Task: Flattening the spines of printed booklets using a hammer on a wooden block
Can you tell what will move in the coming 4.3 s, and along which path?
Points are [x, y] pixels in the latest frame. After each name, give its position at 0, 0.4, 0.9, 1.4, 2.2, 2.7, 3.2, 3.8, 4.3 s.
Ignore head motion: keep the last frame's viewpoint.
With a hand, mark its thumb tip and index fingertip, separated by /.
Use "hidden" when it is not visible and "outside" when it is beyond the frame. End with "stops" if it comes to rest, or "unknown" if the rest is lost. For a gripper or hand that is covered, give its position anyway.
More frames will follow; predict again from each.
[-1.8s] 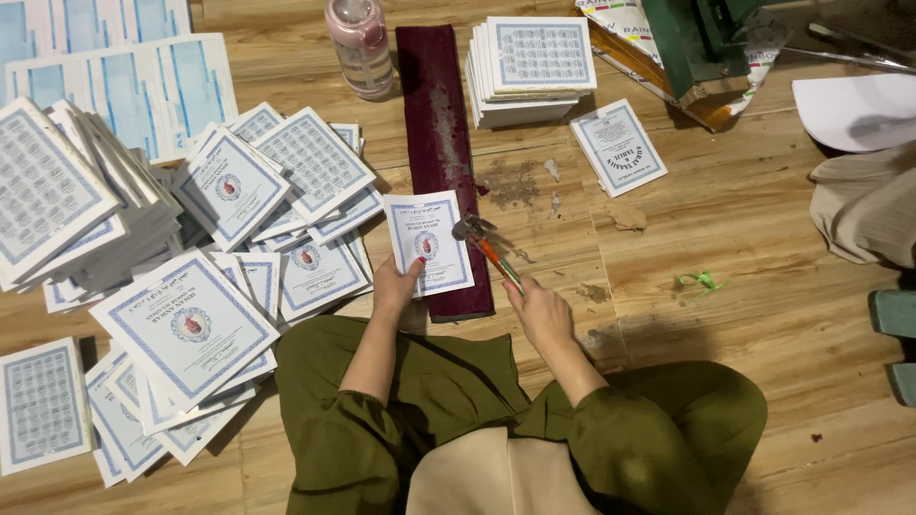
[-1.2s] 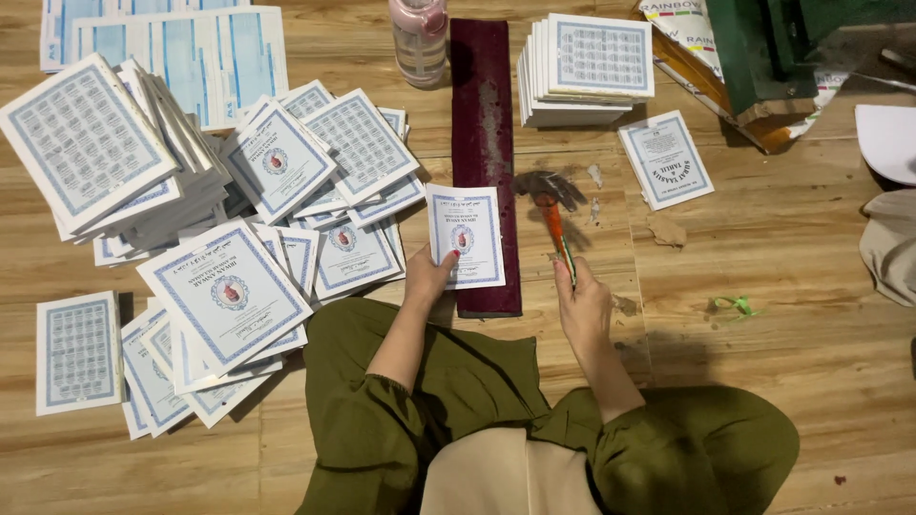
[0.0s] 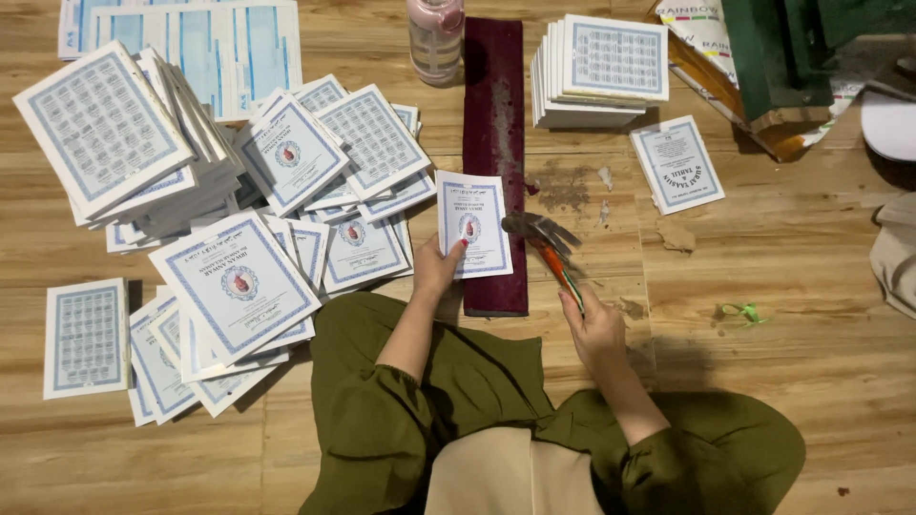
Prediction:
claw hammer with orange handle: [557, 269] [567, 283] [555, 275] [553, 266] [567, 253] [593, 252] [640, 261] [637, 263] [596, 257]
white booklet with blue border: [474, 225] [474, 224] [312, 163] stops
white booklet with blue border: [615, 59] [615, 59] [615, 59] [615, 59] [605, 74] [596, 75] [534, 232] [558, 223] [497, 228]
white booklet with blue border: hidden hidden hidden hidden hidden [609, 82] [569, 155] [533, 220] [569, 240]
left hand: [466, 243]/[455, 244] [466, 242]/[455, 245] [300, 180]/[231, 134] [553, 99]/[574, 62] [557, 116]/[586, 86] [549, 110]/[559, 93] [555, 287]/[526, 221] [563, 287]/[547, 209] [505, 252]/[446, 221]
right hand: [561, 296]/[570, 306] [572, 305]/[582, 311] [568, 302]/[577, 311] [561, 290]/[571, 301] [573, 280]/[569, 292] [598, 275]/[591, 297] [630, 283]/[616, 302] [630, 281]/[614, 301] [598, 287]/[590, 309]

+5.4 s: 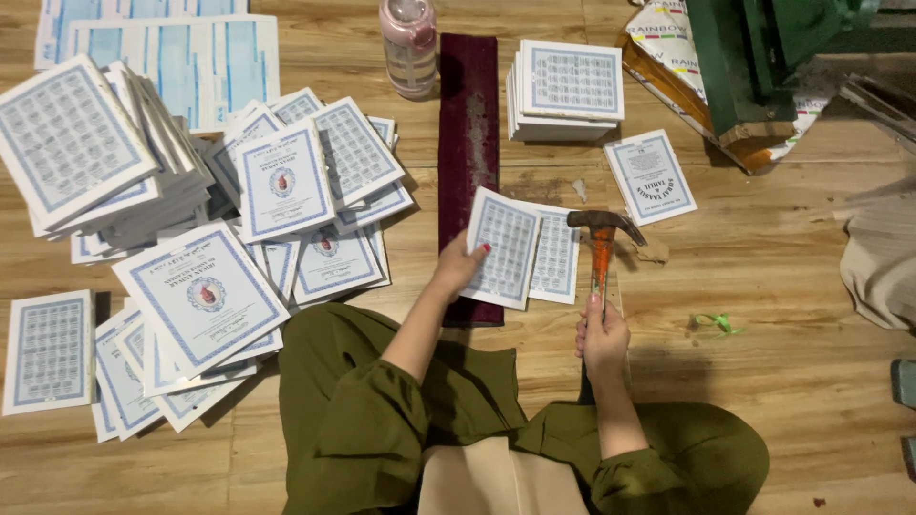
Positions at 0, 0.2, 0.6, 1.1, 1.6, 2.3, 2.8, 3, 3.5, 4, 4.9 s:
claw hammer with orange handle: [600, 269] [575, 267] [533, 271] [524, 265] [508, 261] [514, 248] [508, 259] [528, 258] [518, 284] [528, 282] [553, 275]
white booklet with blue border: [499, 249] [448, 238] [442, 238] [446, 244] [449, 246] [451, 246] [450, 243] [449, 241] [441, 233] [442, 232] [456, 235]
left hand: [491, 245]/[485, 232] [437, 240]/[429, 230] [437, 249]/[423, 232] [440, 256]/[424, 234] [442, 257]/[430, 238] [443, 258]/[428, 237] [443, 255]/[429, 238] [442, 253]/[428, 235] [433, 244]/[416, 226] [433, 245]/[417, 225] [457, 248]/[437, 248]
right hand: [596, 295]/[582, 317] [573, 294]/[563, 314] [535, 300]/[537, 312] [528, 298]/[532, 309] [508, 287]/[522, 296] [513, 275]/[522, 288] [510, 289]/[522, 301] [525, 291]/[528, 304] [521, 313]/[536, 324] [533, 310]/[543, 322] [552, 307]/[550, 326]

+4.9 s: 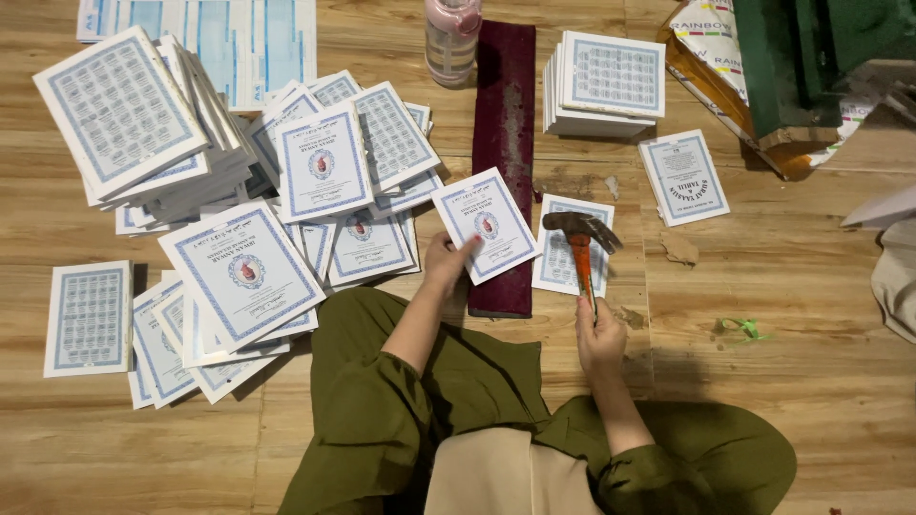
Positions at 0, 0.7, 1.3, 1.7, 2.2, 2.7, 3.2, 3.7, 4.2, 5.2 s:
claw hammer with orange handle: [584, 269] [562, 266] [549, 269] [543, 261] [561, 239] [550, 253] [540, 240] [564, 219] [543, 229] [587, 237]
white booklet with blue border: [485, 225] [474, 216] [480, 218] [480, 219] [479, 220] [481, 223] [481, 228] [480, 227] [481, 228] [431, 164]
left hand: [486, 237]/[464, 236] [465, 240]/[446, 211] [470, 243]/[454, 213] [468, 243]/[451, 214] [470, 244]/[452, 215] [471, 246]/[454, 216] [469, 251]/[453, 222] [469, 252]/[451, 223] [469, 251]/[451, 222] [425, 193]/[386, 165]
right hand: [582, 301]/[578, 319] [567, 298]/[571, 307] [554, 302]/[567, 317] [549, 288]/[561, 300] [559, 267]/[567, 282] [548, 285]/[559, 290] [542, 269]/[550, 285] [559, 243]/[562, 259] [547, 253]/[560, 264] [588, 260]/[579, 287]

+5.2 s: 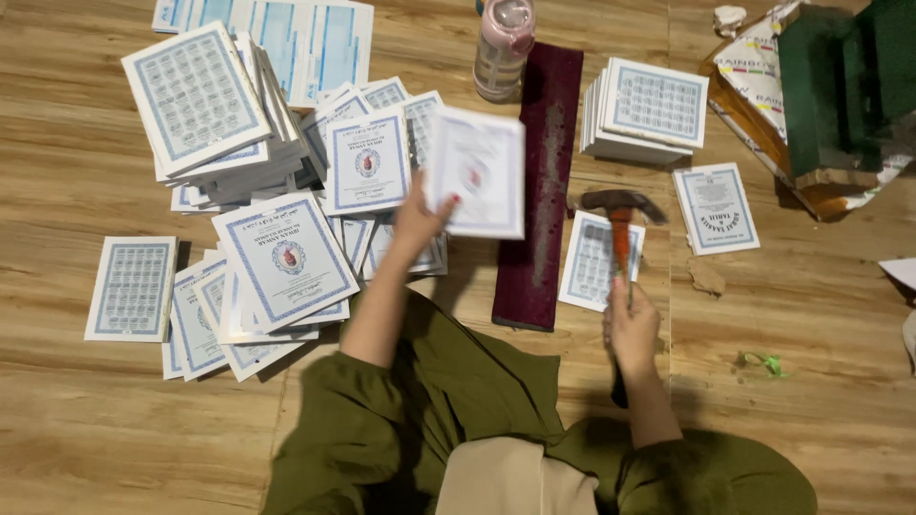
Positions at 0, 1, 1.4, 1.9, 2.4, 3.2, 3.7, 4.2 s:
claw hammer with orange handle: [621, 257] [657, 295] [671, 291] [613, 283] [580, 294] [586, 277] [569, 277] [593, 245]
white booklet with blue border: [475, 173] [383, 158] stops
white booklet with blue border: [598, 263] [606, 267] [624, 241] [512, 250] [520, 248] stops
left hand: [467, 201]/[430, 171] [594, 269]/[562, 250] [596, 236]/[592, 227] [491, 253]/[476, 240] [505, 249]/[491, 230] [505, 260]/[488, 230] stops
right hand: [620, 280]/[608, 306] [630, 306]/[635, 309] [653, 299]/[640, 308] [605, 310]/[597, 322] [579, 322]/[584, 330] [580, 305]/[586, 314] [570, 307]/[578, 316] [587, 271]/[592, 285]

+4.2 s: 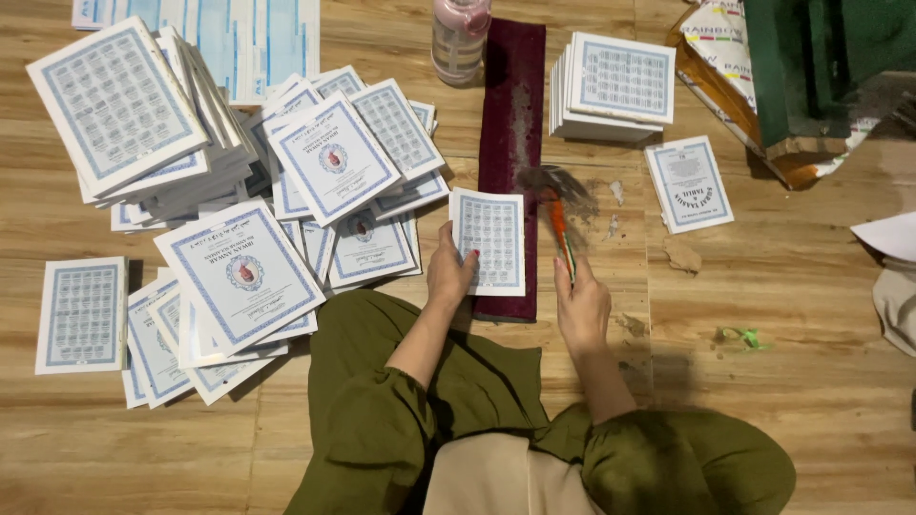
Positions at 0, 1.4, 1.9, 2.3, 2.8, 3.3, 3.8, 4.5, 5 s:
claw hammer with orange handle: [563, 233] [551, 261] [562, 273] [640, 273] [544, 283] [534, 284] [535, 286] [536, 284] [546, 271]
white booklet with blue border: [488, 243] [488, 211] [486, 209] [516, 215] [487, 239] [485, 235] [486, 233] [489, 233] [497, 243]
left hand: [475, 253]/[454, 224] [473, 223]/[453, 195] [472, 220]/[451, 192] [489, 211]/[486, 198] [493, 229]/[472, 231] [472, 246]/[460, 239] [479, 253]/[467, 243] [484, 256]/[475, 252] [486, 262]/[478, 256]
right hand: [557, 260]/[564, 274] [554, 292]/[566, 306] [564, 307]/[567, 318] [627, 299]/[608, 315] [546, 315]/[554, 325] [539, 316]/[546, 326] [541, 316]/[548, 327] [545, 315]/[550, 326] [553, 302]/[561, 314]

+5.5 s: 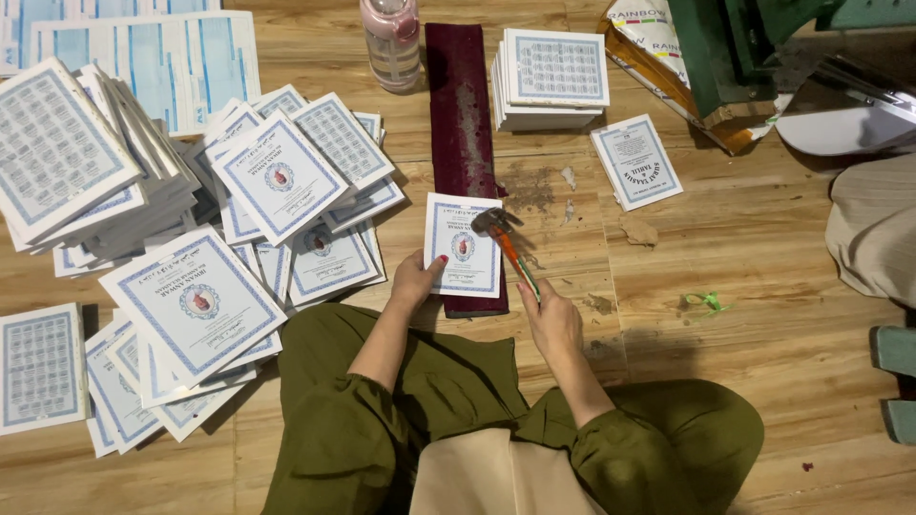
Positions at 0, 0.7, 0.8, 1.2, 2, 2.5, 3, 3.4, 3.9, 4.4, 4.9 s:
claw hammer with orange handle: [514, 257] [498, 276] [498, 277] [498, 278] [498, 276] [499, 273] [500, 281] [499, 277] [516, 249] [534, 234] [523, 231]
left hand: [446, 257]/[439, 256] [441, 253]/[434, 252] [440, 252]/[433, 250] [449, 250]/[439, 252] [450, 255]/[439, 251] [448, 258]/[434, 261] [449, 253]/[439, 256] [448, 254]/[439, 245] [435, 252]/[425, 243] stops
right hand: [518, 287]/[525, 298] [509, 307]/[520, 319] [509, 305]/[521, 318] [506, 310]/[519, 318] [508, 309]/[521, 316] [511, 306]/[521, 315] [508, 312]/[521, 317] [506, 311]/[517, 318] [521, 282]/[527, 292] [531, 270]/[531, 274] [527, 254]/[528, 270]

